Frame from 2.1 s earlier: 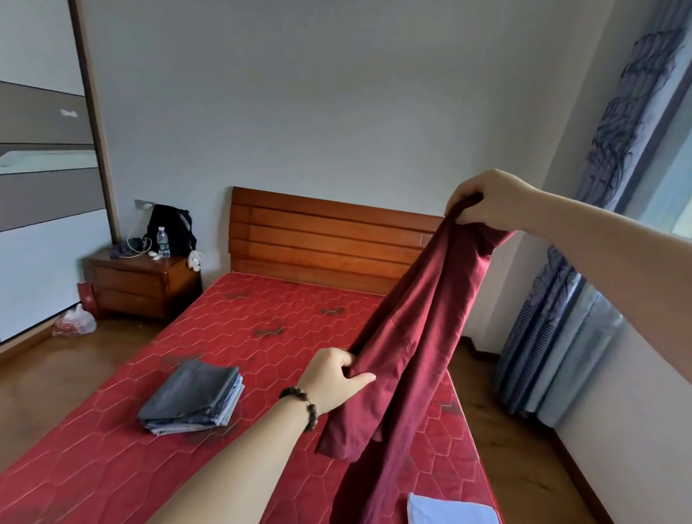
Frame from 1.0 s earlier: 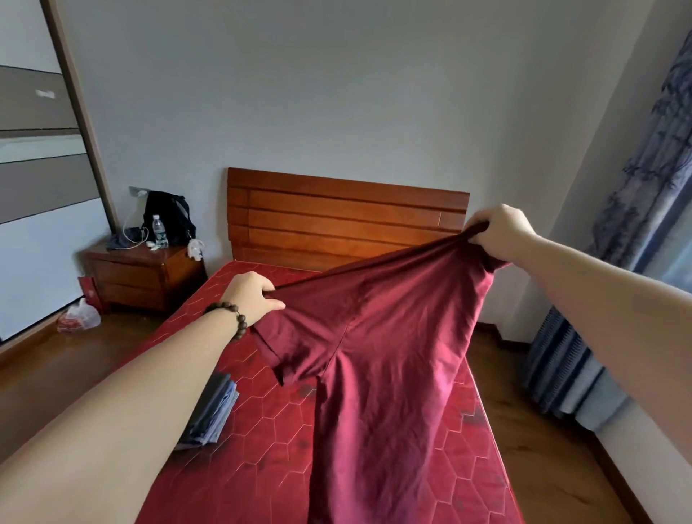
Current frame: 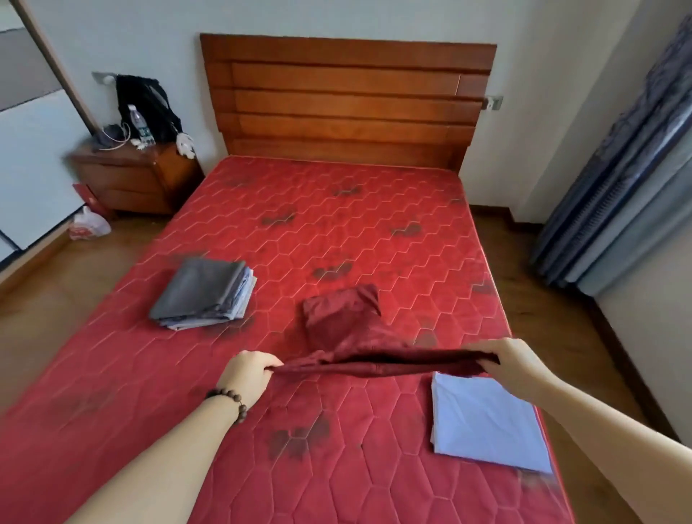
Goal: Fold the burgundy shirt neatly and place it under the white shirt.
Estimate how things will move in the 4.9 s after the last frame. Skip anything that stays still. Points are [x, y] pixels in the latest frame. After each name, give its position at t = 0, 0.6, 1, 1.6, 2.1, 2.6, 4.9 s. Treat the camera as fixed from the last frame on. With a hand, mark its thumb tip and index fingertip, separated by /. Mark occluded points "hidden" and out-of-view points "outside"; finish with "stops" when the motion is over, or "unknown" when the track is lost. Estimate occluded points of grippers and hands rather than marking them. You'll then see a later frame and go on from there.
burgundy shirt: [357, 337] [357, 445] [361, 467] [361, 478] [359, 466] [358, 467] [364, 475]
left hand: [265, 369]/[283, 363] outside outside outside outside outside outside
right hand: [487, 363]/[460, 351] outside outside outside outside outside outside

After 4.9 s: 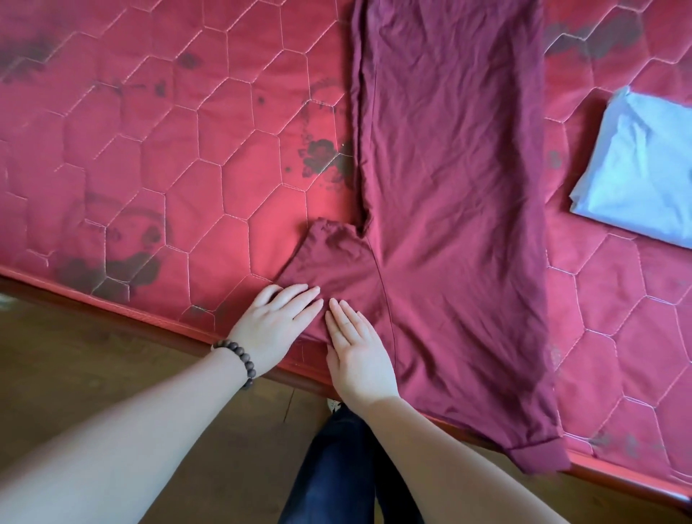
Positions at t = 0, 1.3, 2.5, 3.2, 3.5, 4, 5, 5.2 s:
burgundy shirt: [454, 216] [448, 198] [446, 200] [451, 216] [456, 214] [453, 156] [452, 153] [460, 143]
left hand: [289, 319]/[316, 300] [391, 234]/[382, 216] [413, 279]/[412, 239] [376, 324]/[418, 306] [405, 320]/[445, 304] [408, 203]/[412, 230] [400, 169]/[397, 168] [424, 171]/[427, 146]
right hand: [333, 346]/[329, 311] [445, 281]/[457, 288] [419, 290]/[425, 250] [556, 325]/[515, 293] [541, 340]/[484, 325] [516, 218]/[505, 239] [525, 153]/[531, 128] [501, 147]/[509, 105]

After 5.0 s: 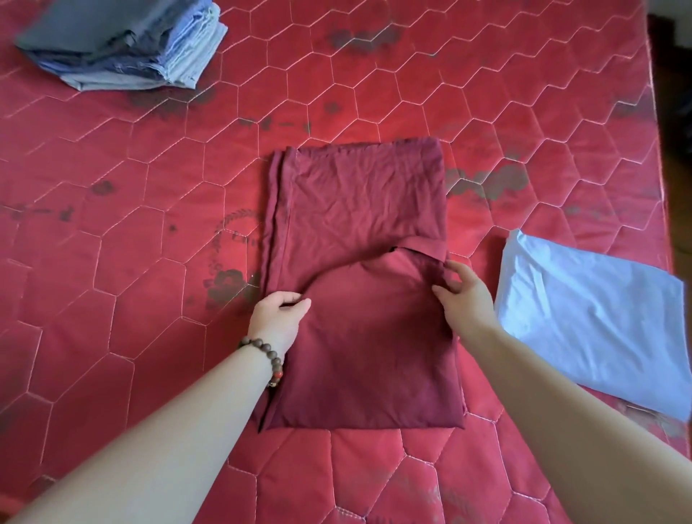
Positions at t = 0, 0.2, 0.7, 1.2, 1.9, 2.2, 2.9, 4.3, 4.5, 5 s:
burgundy shirt: [362, 286] [363, 286] [361, 287] [361, 281] [369, 276] [372, 280] [373, 265] [329, 270] stops
folded white shirt: [597, 319] [597, 319] [597, 319] [597, 319] [597, 319] [597, 319] [597, 319] [578, 316] [575, 316] [547, 271]
left hand: [309, 302]/[307, 300] [326, 313]/[330, 285] [258, 320]/[314, 304] [290, 341]/[326, 317] [302, 257]/[302, 265] [303, 253]/[304, 260] [364, 256]/[364, 226] [530, 303]/[542, 271] [530, 302]/[543, 274] [472, 254]/[501, 227]
right hand: [433, 287]/[438, 262] [402, 289]/[407, 249] [465, 309]/[416, 286] [449, 334]/[390, 322] [430, 273]/[434, 277] [446, 267]/[449, 279] [374, 253]/[377, 221] [624, 335]/[659, 311] [619, 334]/[651, 314] [611, 281]/[612, 260]

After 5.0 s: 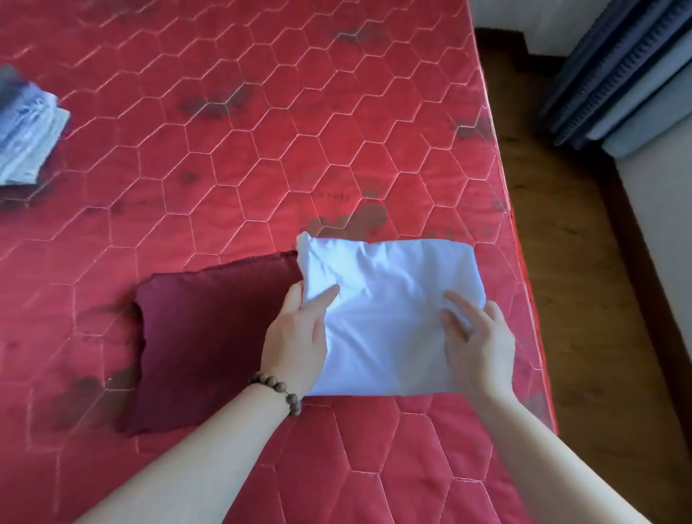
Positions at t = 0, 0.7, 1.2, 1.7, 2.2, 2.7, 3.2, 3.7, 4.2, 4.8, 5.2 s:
burgundy shirt: [211, 340] [211, 340] [271, 414] outside outside hidden hidden hidden outside outside outside
folded white shirt: [387, 317] [240, 331] [241, 338] [243, 452] outside hidden hidden hidden hidden outside outside
left hand: [312, 317]/[335, 285] [180, 345]/[168, 310] [182, 345]/[164, 308] [166, 465]/[159, 416] unknown
right hand: [445, 313]/[442, 293] [295, 320]/[303, 287] [286, 324]/[304, 284] [297, 436]/[301, 397] outside unknown

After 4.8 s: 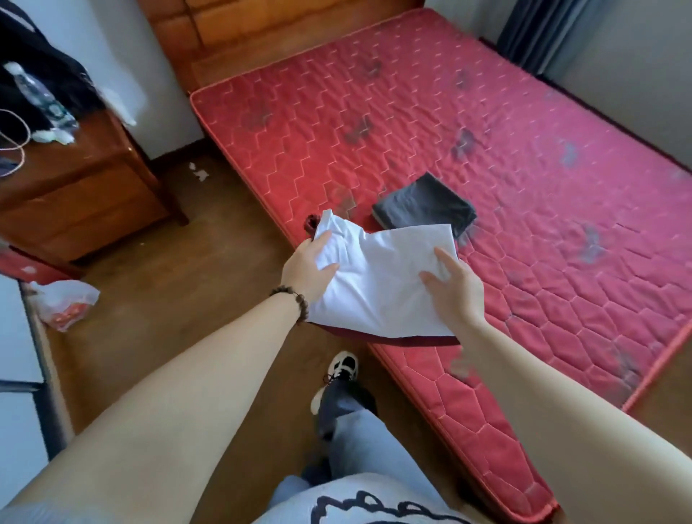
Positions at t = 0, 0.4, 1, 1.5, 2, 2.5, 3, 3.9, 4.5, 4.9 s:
burgundy shirt: [384, 339] [398, 270] [404, 222] [409, 219] [440, 194] [445, 188] stops
folded white shirt: [381, 279] [409, 218] [427, 185] [434, 200] [422, 217] [427, 212] stops
stack of folded gray and blue clothes: [425, 205] [425, 205] [425, 205] [425, 205] [425, 205] [425, 205] [425, 205] [425, 205] [425, 205] [452, 191]
left hand: [336, 260]/[328, 229] [376, 190]/[377, 165] [408, 153]/[416, 136] [416, 181]/[423, 163] [405, 196]/[412, 181] [409, 194]/[416, 177] [423, 194]/[436, 185] [422, 206]/[435, 191] [415, 211]/[426, 194] [417, 209]/[427, 192]
right hand: [425, 269]/[435, 249] [447, 219]/[462, 206] [457, 195]/[476, 191] [451, 213]/[469, 209] [441, 231]/[456, 226] [445, 228]/[460, 223] [433, 209]/[448, 202] [437, 219]/[456, 210] [433, 223]/[452, 215] [434, 223]/[459, 215]

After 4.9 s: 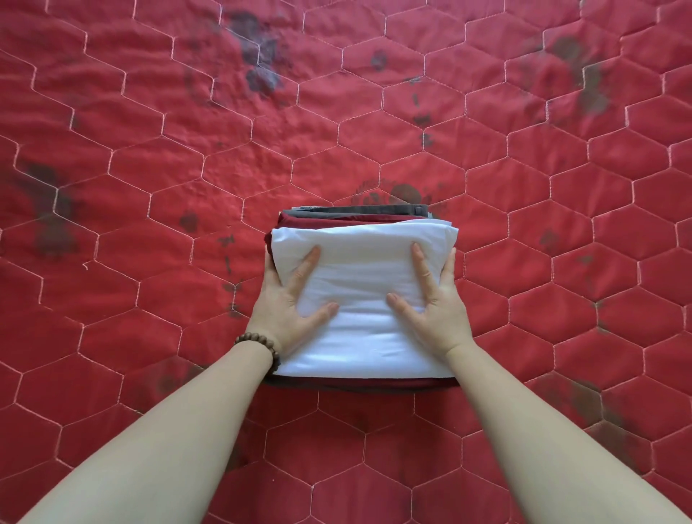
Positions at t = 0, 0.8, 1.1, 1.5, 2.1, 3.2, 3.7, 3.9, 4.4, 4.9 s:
burgundy shirt: [346, 221] [341, 257] [333, 281] outside hidden hidden outside outside outside outside
folded white shirt: [362, 300] [363, 337] [357, 360] [348, 427] hidden hidden outside outside outside outside
stack of folded gray and blue clothes: [360, 211] [353, 246] [347, 271] [312, 313] hidden hidden outside outside outside outside
left hand: [338, 305]/[318, 248] [334, 345]/[304, 282] [328, 370]/[298, 306] [302, 447]/[255, 365] unknown
right hand: [387, 294]/[413, 242] [398, 340]/[409, 275] [393, 360]/[403, 299] [399, 421]/[405, 333] unknown

